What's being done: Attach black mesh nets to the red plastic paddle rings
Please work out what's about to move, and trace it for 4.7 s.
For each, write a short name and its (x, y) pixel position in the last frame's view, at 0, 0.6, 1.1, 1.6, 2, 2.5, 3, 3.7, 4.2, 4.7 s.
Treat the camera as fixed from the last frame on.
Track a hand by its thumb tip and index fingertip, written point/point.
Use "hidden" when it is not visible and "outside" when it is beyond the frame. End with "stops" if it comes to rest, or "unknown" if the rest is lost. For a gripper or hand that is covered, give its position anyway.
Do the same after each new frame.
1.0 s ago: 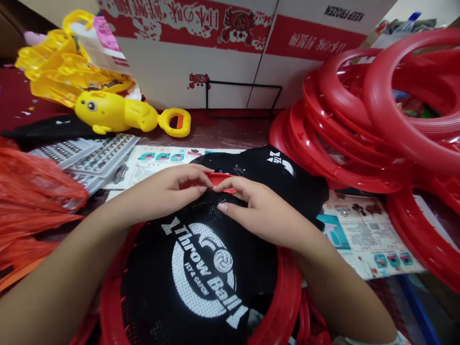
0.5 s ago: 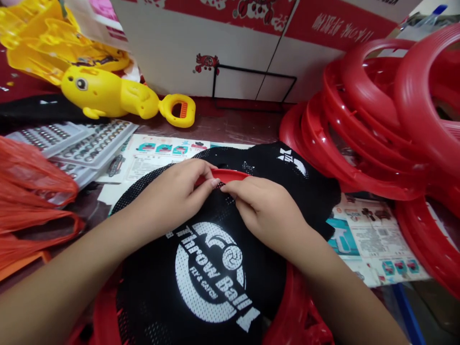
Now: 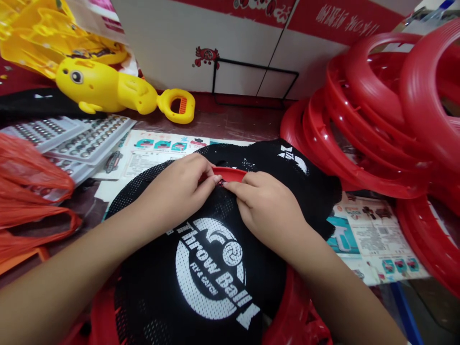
left hand: (217, 175)/(207, 183) (216, 178)/(210, 186) (215, 178)/(209, 185) (204, 170)/(197, 178) (166, 189)/(158, 194) (205, 185)/(197, 184) (207, 175)/(198, 181) (205, 174)/(199, 179) (205, 178)/(200, 181) (206, 177)/(201, 181)
right hand: (239, 191)/(225, 188) (243, 182)/(238, 167) (244, 178)/(242, 166) (249, 199)/(257, 209) (243, 218)/(243, 226) (233, 201)/(224, 191) (244, 192)/(223, 193) (243, 183)/(225, 181) (244, 180)/(228, 177) (245, 179)/(229, 177)

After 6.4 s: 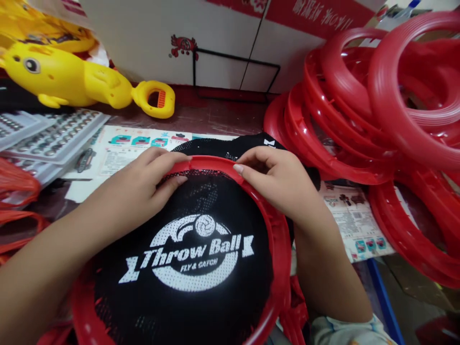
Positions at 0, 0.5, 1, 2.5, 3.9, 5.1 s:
red plastic paddle ring with pegs: (181, 264) (196, 268) (197, 264) (193, 263) (194, 263) (188, 273)
black Throw Ball mesh net: (187, 257) (198, 265) (201, 261) (201, 258) (201, 258) (195, 269)
left hand: (185, 174)/(190, 161) (163, 191)/(155, 177) (200, 178)/(188, 182) (193, 171)/(187, 178) (202, 181)/(214, 174) (208, 180)/(206, 187)
right hand: (237, 167)/(234, 171) (229, 202)/(232, 207) (235, 187)/(227, 182) (232, 164)/(220, 159) (234, 169)/(228, 162) (236, 192)/(234, 200)

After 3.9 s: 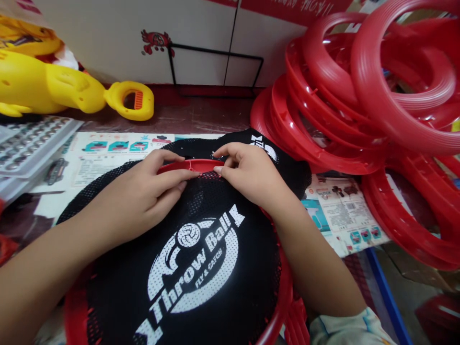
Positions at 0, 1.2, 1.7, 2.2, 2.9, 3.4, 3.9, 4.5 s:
red plastic paddle ring with pegs: (178, 270) (170, 283) (168, 279) (169, 277) (169, 277) (172, 275) (171, 272) (175, 276)
black Throw Ball mesh net: (187, 265) (178, 278) (178, 273) (178, 270) stops
left hand: (183, 183)/(198, 173) (190, 181)/(190, 188) (191, 171)/(184, 178) (191, 173)/(186, 178) (189, 175)/(187, 179) (188, 177)/(186, 181) (183, 169)/(185, 171) (195, 171)/(193, 177)
right hand: (218, 167)/(212, 160) (220, 192)/(219, 199) (219, 178)/(208, 167) (219, 177)/(215, 166) (221, 173)/(214, 160) (224, 174)/(220, 171) (211, 179)/(212, 187) (213, 170)/(215, 177)

